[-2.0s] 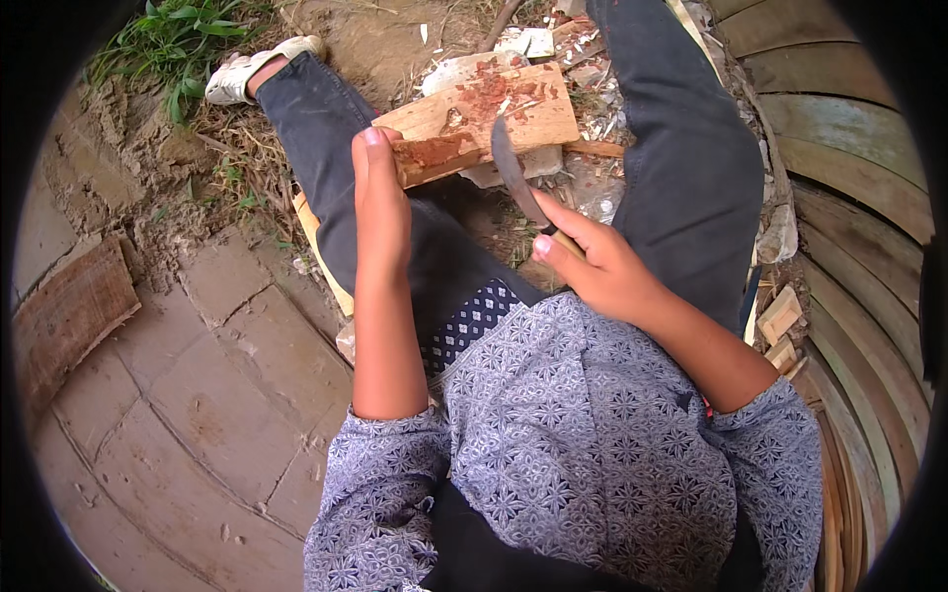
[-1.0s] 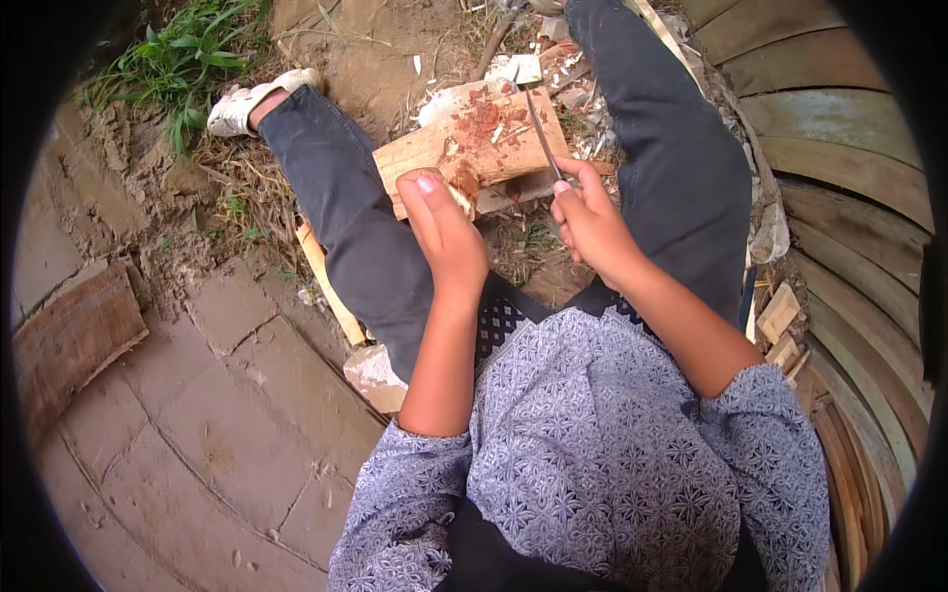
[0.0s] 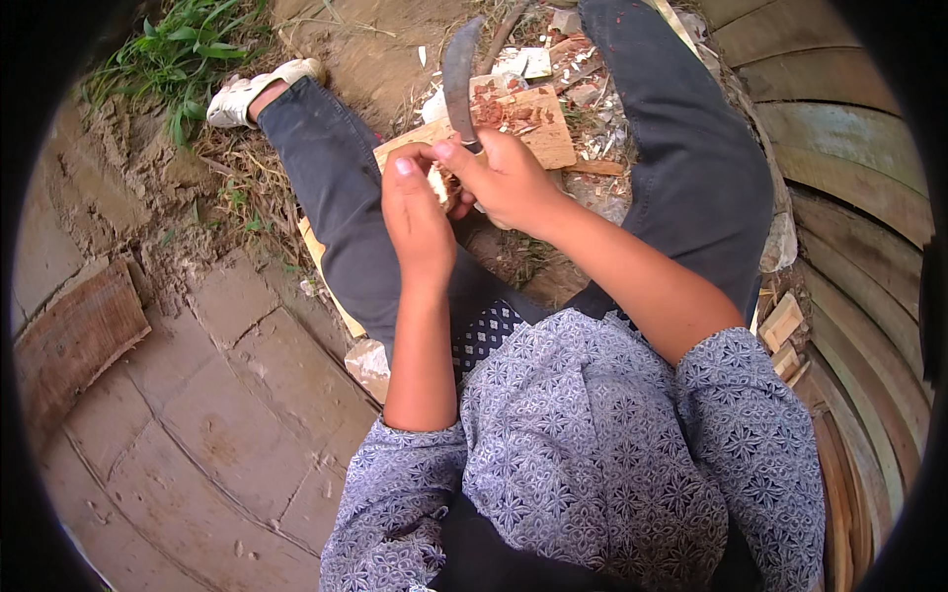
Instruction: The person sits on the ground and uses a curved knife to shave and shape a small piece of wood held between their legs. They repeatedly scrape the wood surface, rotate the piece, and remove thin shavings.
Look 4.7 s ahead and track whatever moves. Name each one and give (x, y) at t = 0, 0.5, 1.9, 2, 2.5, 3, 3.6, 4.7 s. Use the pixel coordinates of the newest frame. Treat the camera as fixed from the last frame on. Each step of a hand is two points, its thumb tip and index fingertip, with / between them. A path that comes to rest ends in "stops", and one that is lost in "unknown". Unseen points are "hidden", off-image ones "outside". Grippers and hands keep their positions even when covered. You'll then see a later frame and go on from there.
curved knife with wooden handle: (461, 111) (443, 108) (524, 99) (539, 115) (576, 117) (534, 164) (518, 138) (517, 144)
small piece of wood with reddish bark: (443, 182) (427, 172) (439, 175) (452, 176) (497, 161) (496, 163) stops
left hand: (397, 157)/(438, 153) (379, 139)/(425, 141) (355, 175)/(392, 175) (364, 175)/(404, 173) (448, 173)/(449, 162) (453, 164)/(459, 137) (456, 166)/(463, 139) (455, 164)/(467, 145)
right hand: (433, 147)/(436, 167) (415, 149)/(438, 171) (496, 146)/(498, 132) (503, 157)/(510, 119) (532, 156)/(541, 136) (568, 188)/(537, 153) (549, 127)/(542, 128) (553, 126)/(526, 134)

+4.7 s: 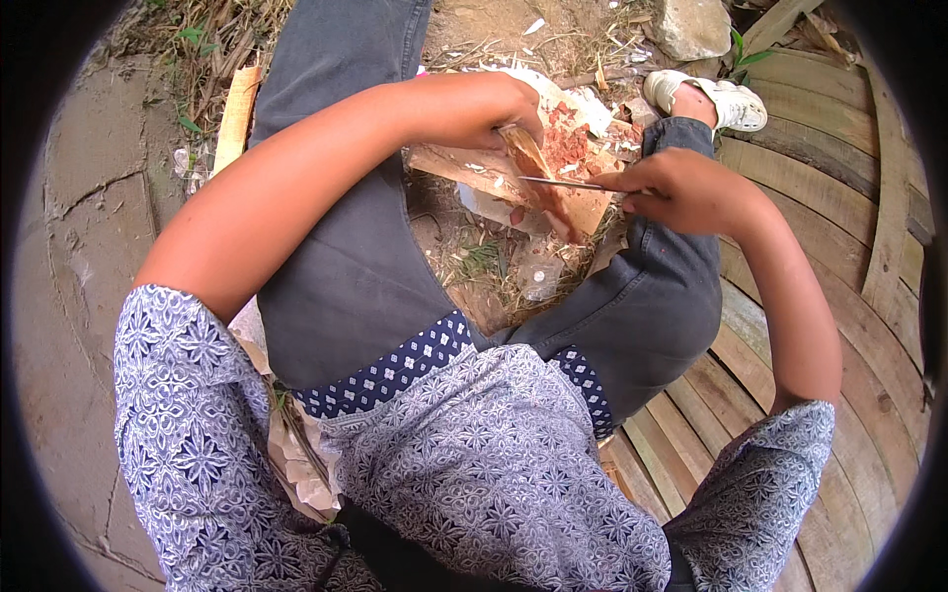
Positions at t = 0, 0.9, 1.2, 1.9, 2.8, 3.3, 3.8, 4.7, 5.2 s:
curved knife with wooden handle: (585, 185) (609, 188) (608, 189) (609, 187) (611, 184) (609, 193) (601, 189) (600, 192) (586, 197)
small piece of wood with reddish bark: (538, 179) (546, 182) (546, 188) (543, 193) (543, 191) (542, 194) (538, 198) stops
left hand: (503, 145)/(534, 142) (515, 142)/(525, 133) (520, 144)/(532, 135) (525, 147)/(536, 140) (525, 146)/(534, 141) (522, 146)/(534, 141) (513, 150)/(525, 144) (522, 152)/(532, 146) (506, 149)/(520, 145)
right hand: (634, 205)/(599, 185) (674, 207)/(641, 191) (680, 196)/(638, 191) (668, 187)/(636, 182) (669, 182)/(633, 177) (667, 203)/(632, 195) (650, 187)/(620, 183) (656, 190)/(632, 195) (636, 197)/(603, 190)

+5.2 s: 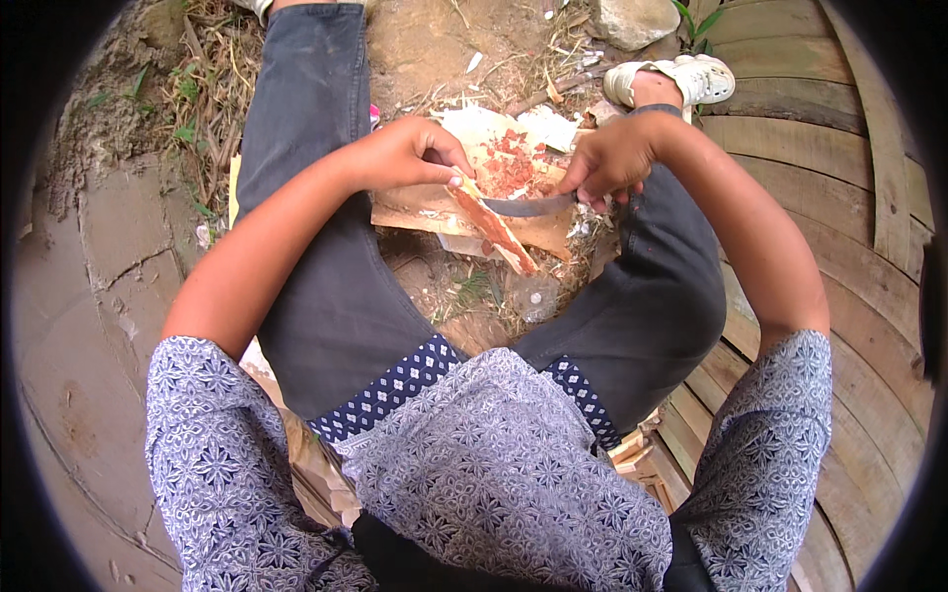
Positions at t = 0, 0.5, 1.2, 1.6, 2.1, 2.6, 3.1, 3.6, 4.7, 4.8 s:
curved knife with wooden handle: (541, 207) (537, 201) (538, 222) (530, 209) (537, 211) (527, 228) (517, 249) (545, 202) (560, 214) (562, 214)
small piece of wood with reddish bark: (490, 223) (494, 222) (488, 223) (485, 222) (491, 229) (483, 227) (481, 232) (513, 190) (505, 201) (505, 200)
left hand: (455, 182)/(469, 175) (470, 179)/(482, 175) (459, 185)/(471, 178) (464, 178)/(478, 173) (477, 182)/(485, 176) (469, 178)/(480, 170) (479, 180)/(492, 173) (465, 154)/(475, 143) (468, 159)/(469, 153) (470, 158)/(470, 153)
right hand: (586, 195)/(558, 196) (585, 187)/(575, 197) (579, 226)/(550, 219) (571, 198)/(574, 206) (576, 195)/(561, 207) (564, 234)/(554, 238) (537, 263)/(524, 249) (585, 216)/(564, 203) (596, 227)/(585, 217) (601, 226)/(591, 217)

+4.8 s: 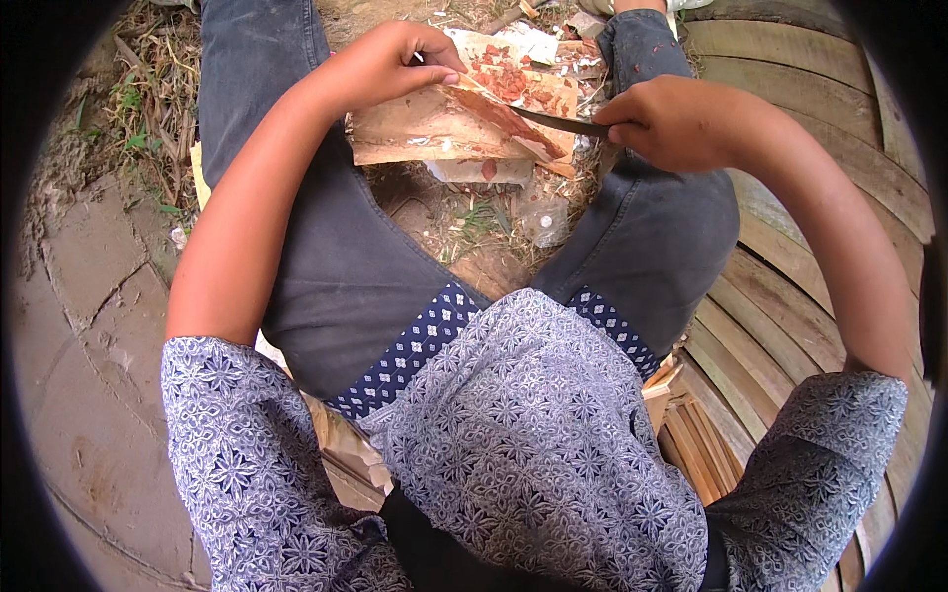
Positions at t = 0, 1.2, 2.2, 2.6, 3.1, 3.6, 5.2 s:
curved knife with wooden handle: (573, 126) (559, 146) (590, 148) (576, 162) (569, 153) (560, 160) (524, 136)
small piece of wood with reddish bark: (504, 118) (510, 122) (505, 121) (510, 122) (501, 126) (501, 121) (478, 98)
left hand: (455, 78)/(455, 73) (456, 80)/(450, 76) (456, 83)/(454, 75) (455, 78)/(450, 74) (445, 82)/(440, 77) (450, 76)/(446, 72) (442, 44)/(426, 73)
right hand: (621, 135)/(606, 128) (597, 167)/(573, 149) (633, 147)/(623, 156) (607, 185)/(592, 173) (607, 162)/(602, 170) (590, 181)/(581, 181) (529, 149)/(515, 189)

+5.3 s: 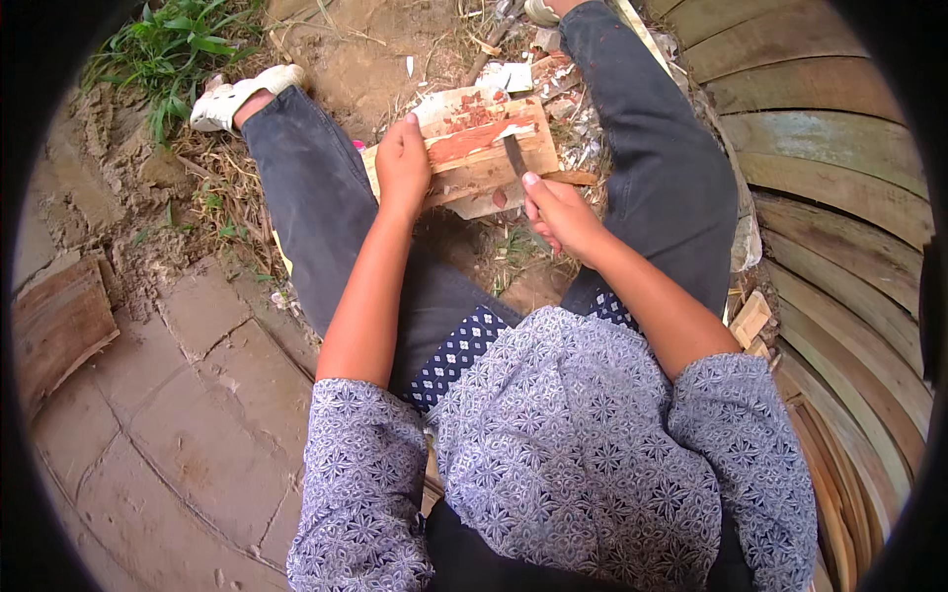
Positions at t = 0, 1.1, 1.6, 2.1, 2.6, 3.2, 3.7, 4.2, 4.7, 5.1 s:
curved knife with wooden handle: (517, 158) (496, 159) (496, 159) (486, 171) (478, 180) (520, 147) (565, 109) (523, 195) (523, 162) (463, 173)
small piece of wood with reddish bark: (468, 141) (475, 170) (473, 171) (482, 165) (478, 163) (496, 234) (474, 255) (502, 183) (446, 172) (459, 173)
left hand: (415, 114)/(421, 140) (382, 137)/(422, 166) (375, 136)/(417, 166) (383, 135)/(428, 162) (375, 150)/(411, 165) (449, 149)/(442, 165) (381, 161)/(427, 180) (491, 225)/(461, 195) (428, 188)/(419, 163) (437, 190)/(442, 181)
right hand: (528, 176)/(532, 216) (504, 193)/(515, 214) (503, 187)/(515, 217) (494, 191)/(506, 225) (487, 186)/(490, 230) (499, 170)/(491, 172) (518, 142)/(549, 82) (498, 180)/(486, 192) (522, 206)/(518, 162) (512, 214)/(493, 181)

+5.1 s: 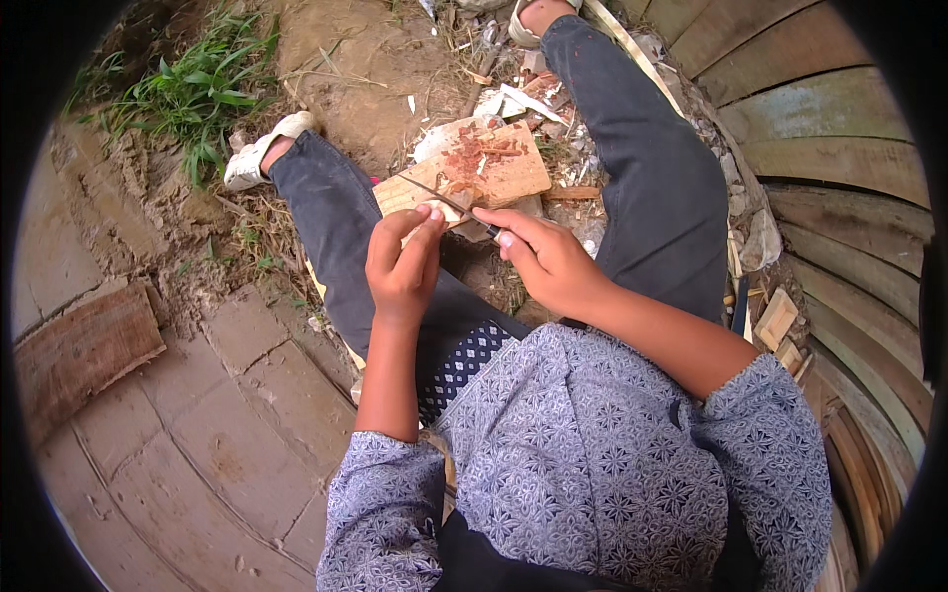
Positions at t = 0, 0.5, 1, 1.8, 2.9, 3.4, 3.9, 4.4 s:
curved knife with wooden handle: (456, 206) (471, 212) (488, 202) (482, 216) (497, 189) (497, 191) (487, 212) (492, 178)
small piece of wood with reddish bark: (452, 206) (449, 213) (451, 205) (454, 214) (458, 215) (464, 221) (473, 231) (476, 227)
left hand: (436, 223)/(436, 215) (432, 227)/(435, 223) (440, 224)/(438, 219) (440, 239)/(441, 240) (449, 250)/(448, 251) (460, 257)/(457, 255) (482, 272)/(478, 269) (487, 274)/(482, 272)
right hand: (504, 238)/(485, 209) (506, 238)/(492, 217) (521, 225)/(512, 211) (529, 241)/(513, 223) (532, 202)/(522, 190) (525, 208)/(518, 196) (531, 221)/(513, 205) (522, 191)/(508, 175)

